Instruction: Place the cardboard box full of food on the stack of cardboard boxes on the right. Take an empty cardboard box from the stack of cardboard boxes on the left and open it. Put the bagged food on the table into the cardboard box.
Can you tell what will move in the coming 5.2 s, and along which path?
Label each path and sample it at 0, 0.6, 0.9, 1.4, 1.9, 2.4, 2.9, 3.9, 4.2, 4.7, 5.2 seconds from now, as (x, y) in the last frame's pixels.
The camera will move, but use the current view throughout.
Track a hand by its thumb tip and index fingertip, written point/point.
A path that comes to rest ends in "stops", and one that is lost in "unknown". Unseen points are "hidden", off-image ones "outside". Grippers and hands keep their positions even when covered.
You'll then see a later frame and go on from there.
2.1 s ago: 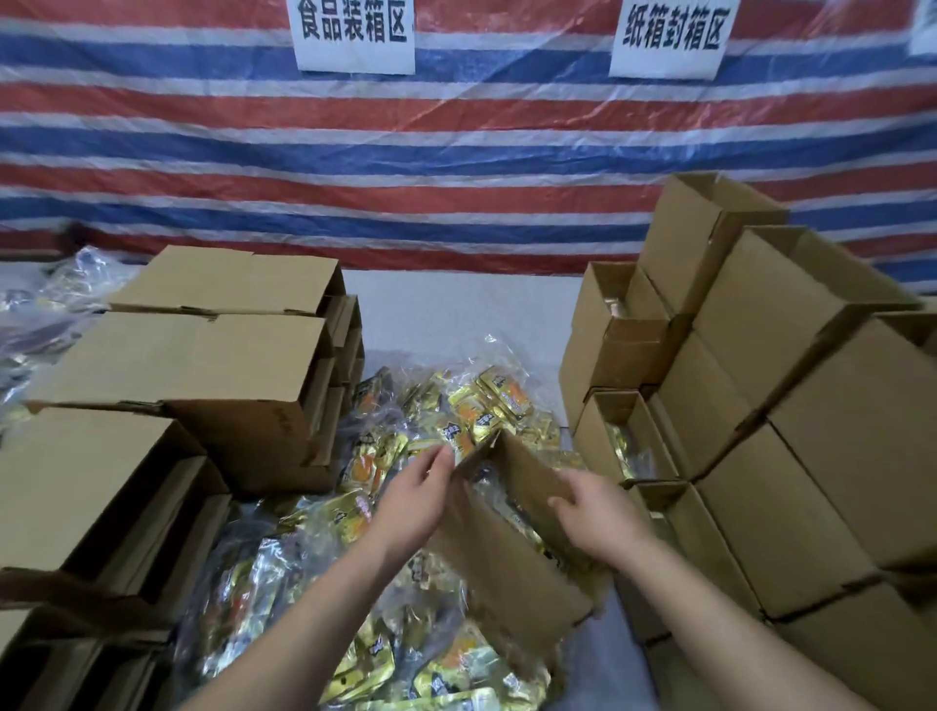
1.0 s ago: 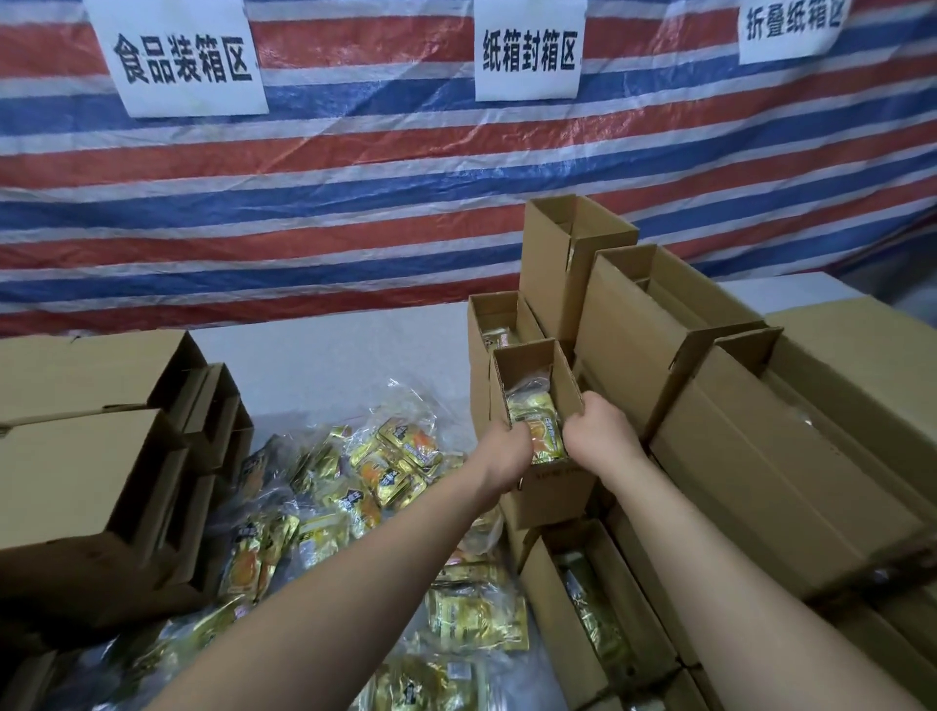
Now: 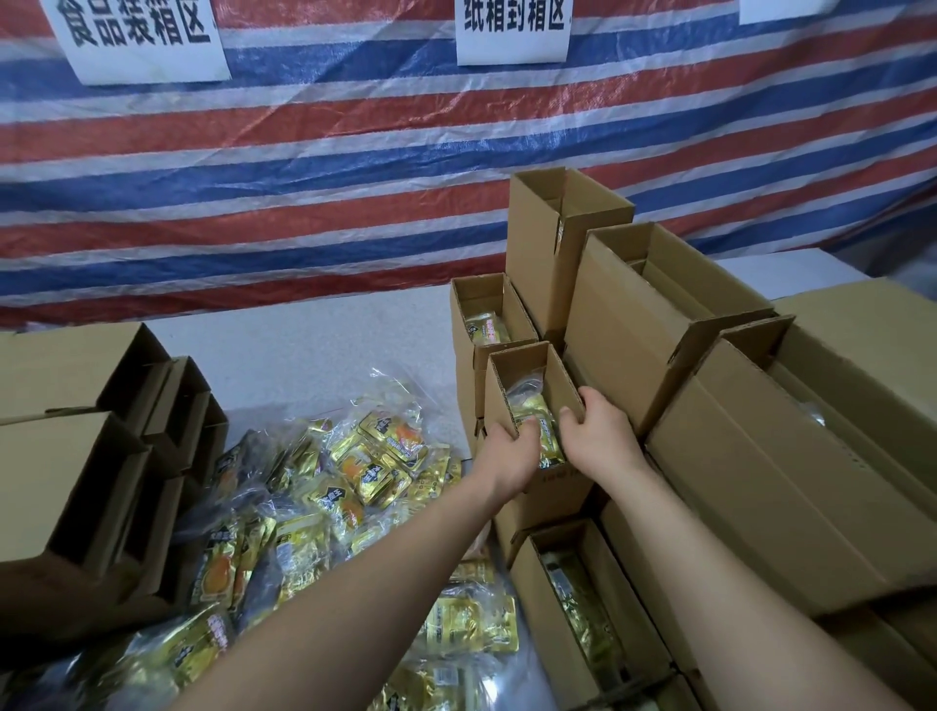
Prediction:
left hand: (531, 413)/(509, 427) (388, 432)/(397, 457) (247, 489)/(260, 512) outside/(1, 614) outside outside outside outside outside outside (379, 551)/(371, 525)
right hand: (565, 406)/(583, 386) (480, 400)/(482, 393) (327, 459)/(322, 447) (136, 553)/(149, 521) outside outside outside (373, 701)/outside outside outside (382, 607)/(398, 611)

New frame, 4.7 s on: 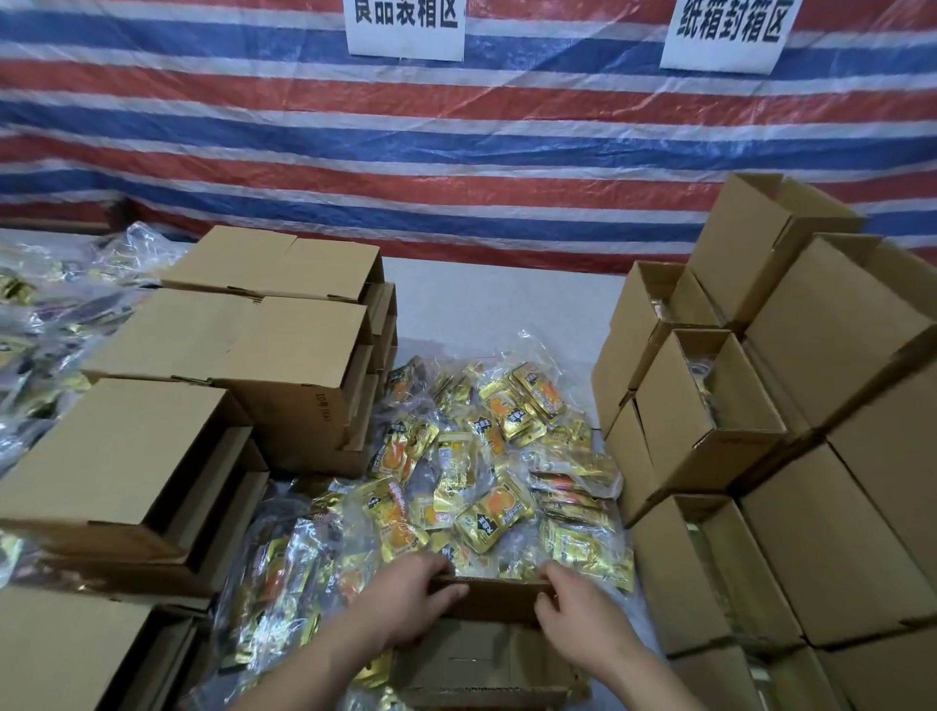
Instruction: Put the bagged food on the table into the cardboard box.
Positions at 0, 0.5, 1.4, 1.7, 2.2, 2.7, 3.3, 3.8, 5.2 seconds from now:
small open cardboard box: (488, 645) (490, 622) (490, 622) (490, 622) (490, 622) (490, 622) (491, 660) (480, 655) (485, 650)
clear bag of gold snack packets: (571, 466) (571, 466) (584, 479) (561, 407) (551, 406) (576, 466) (462, 576) (437, 625) (468, 640)
left hand: (469, 585)/(455, 582) (544, 467)/(533, 447) (578, 500)/(558, 458) (578, 434)/(537, 411) (572, 448)/(526, 387) (468, 462)/(466, 447) (427, 569)/(428, 558) (415, 572)/(425, 585) (420, 582)/(431, 599)
right hand: (533, 589)/(533, 586) (561, 500)/(562, 512) (611, 483)/(604, 482) (620, 441)/(625, 449) (547, 382)/(518, 391) (594, 421)/(571, 406) (450, 602)/(438, 529) (438, 639)/(415, 609) (435, 661)/(450, 667)

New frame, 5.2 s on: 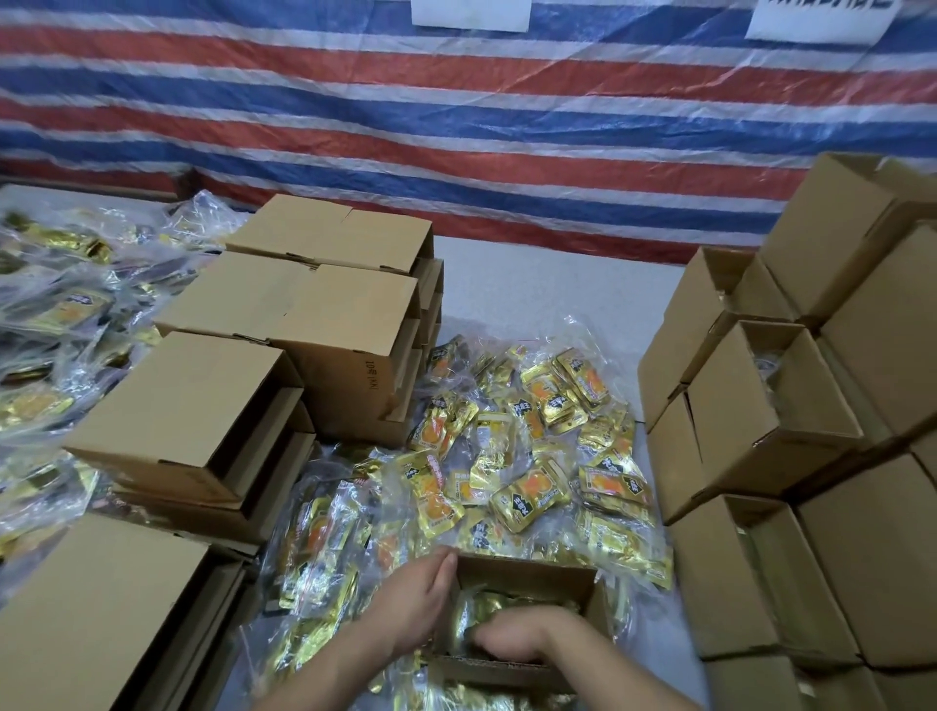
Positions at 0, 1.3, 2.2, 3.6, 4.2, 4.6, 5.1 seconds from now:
small open cardboard box: (520, 623) hidden hidden (526, 613) (523, 624) (524, 628) (529, 642)
clear bag of gold snack packets: (501, 613) hidden hidden (521, 639) hidden hidden hidden
clear bag of gold snack packets: (615, 488) (622, 494) (642, 475) (577, 459) (485, 598) (483, 614) (499, 625)
left hand: (457, 551)/(466, 569) (612, 527)/(615, 473) (638, 475)/(631, 471) (486, 476)/(486, 480) (460, 548)/(474, 553) (463, 546)/(473, 561) (469, 547)/(470, 575)
right hand: (466, 629)/(479, 637) (667, 499)/(666, 491) (664, 495)/(654, 502) (538, 497)/(538, 421) (487, 635)/(486, 585) (498, 643)/(491, 605) (491, 610)/(477, 612)

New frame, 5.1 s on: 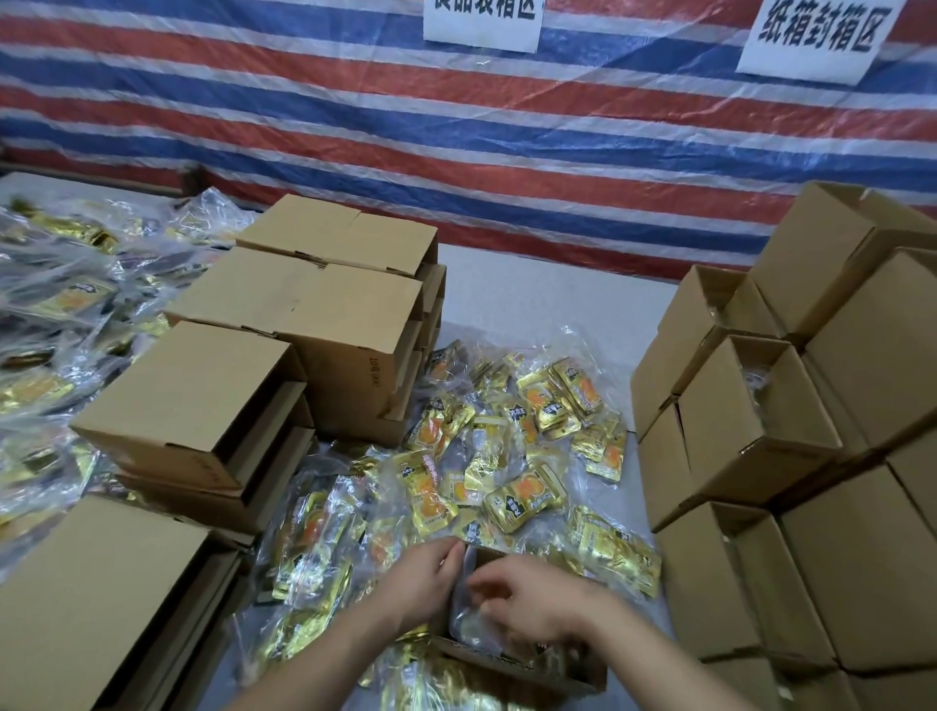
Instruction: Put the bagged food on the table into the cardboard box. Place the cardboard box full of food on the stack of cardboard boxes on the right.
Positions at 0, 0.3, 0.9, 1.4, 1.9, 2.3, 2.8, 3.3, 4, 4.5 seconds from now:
small open cardboard box: (520, 633) (516, 617) (517, 620) (522, 614) (529, 612) (557, 559) (650, 509) (810, 544) (830, 552) (827, 548)
clear bag of gold snack packets: (490, 619) (467, 605) (490, 613) (499, 608) (513, 615) (545, 554) (636, 502) (789, 526) (818, 528) (826, 505)
left hand: (463, 542)/(463, 570) (457, 540)/(466, 557) (463, 536)/(471, 563) (467, 532)/(475, 549) (468, 532)/(476, 549) (521, 488)/(480, 462) (640, 498)/(620, 462) (786, 529)/(775, 504) (827, 526)/(786, 504) (864, 523)/(803, 518)
right hand: (484, 603)/(470, 605) (455, 606)/(459, 619) (496, 584)/(495, 614) (527, 599)/(534, 624) (540, 565)/(537, 556) (585, 518)/(587, 528) (690, 501)/(690, 519) (863, 544)/(868, 575) (902, 557)/(890, 540) (881, 528)/(888, 523)

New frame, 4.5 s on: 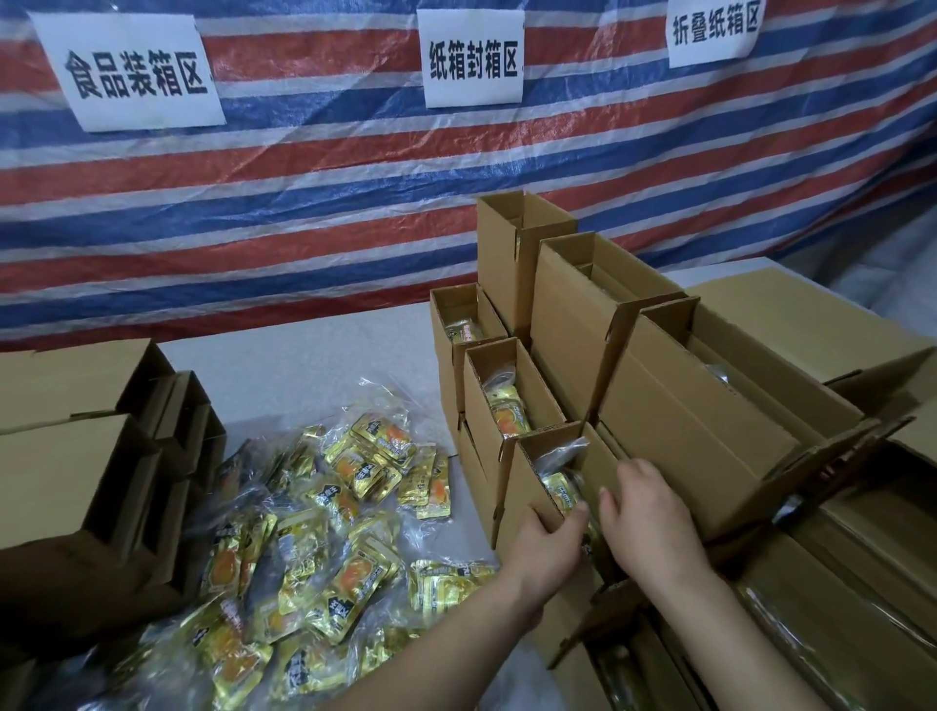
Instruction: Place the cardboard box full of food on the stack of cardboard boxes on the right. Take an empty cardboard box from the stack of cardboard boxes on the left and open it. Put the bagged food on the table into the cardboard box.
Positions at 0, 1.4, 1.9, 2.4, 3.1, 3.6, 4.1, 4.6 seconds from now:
small open cardboard box: (59, 498) (54, 492) (98, 493) (256, 528) outside outside outside outside
left hand: (584, 493)/(558, 501) (141, 497)/(62, 452) (38, 490)/(39, 446) (116, 501)/(163, 469) (257, 709)/(283, 695) (278, 674)/(291, 686) (370, 578)/(367, 595) (465, 616)/(461, 538)
right hand: (602, 487)/(610, 477) (158, 547)/(182, 452) (142, 498)/(163, 417) (249, 440)/(252, 446) (357, 658)/(362, 668) (360, 661)/(364, 652) (375, 637)/(379, 635) (449, 542)/(470, 520)

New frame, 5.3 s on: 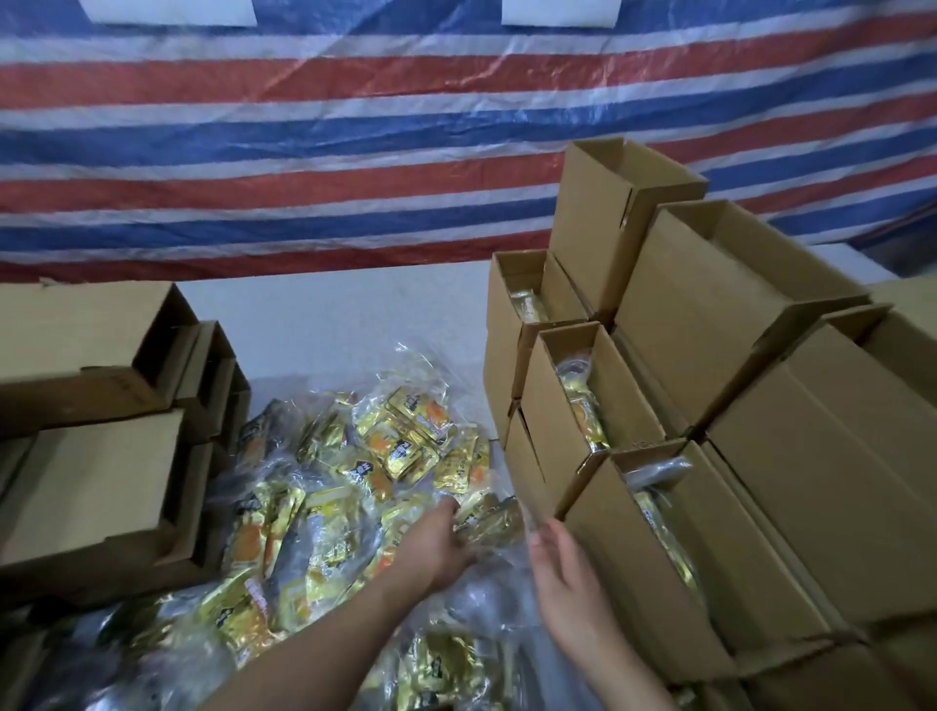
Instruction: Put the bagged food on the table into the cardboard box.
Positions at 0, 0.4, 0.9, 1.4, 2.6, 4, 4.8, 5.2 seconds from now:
clear bag of gold snack packets: (483, 528) (368, 461) (347, 548) (425, 602) outside outside outside hidden
left hand: (486, 552)/(461, 509) (379, 513)/(362, 475) (309, 585)/(308, 576) outside/(287, 681) outside outside (355, 537)/(360, 527) (406, 437)/(425, 390)
right hand: (529, 530)/(538, 508) (387, 485)/(366, 470) (289, 557)/(279, 513) (361, 599)/(383, 528) outside outside (435, 555)/(427, 579) (493, 485)/(479, 497)

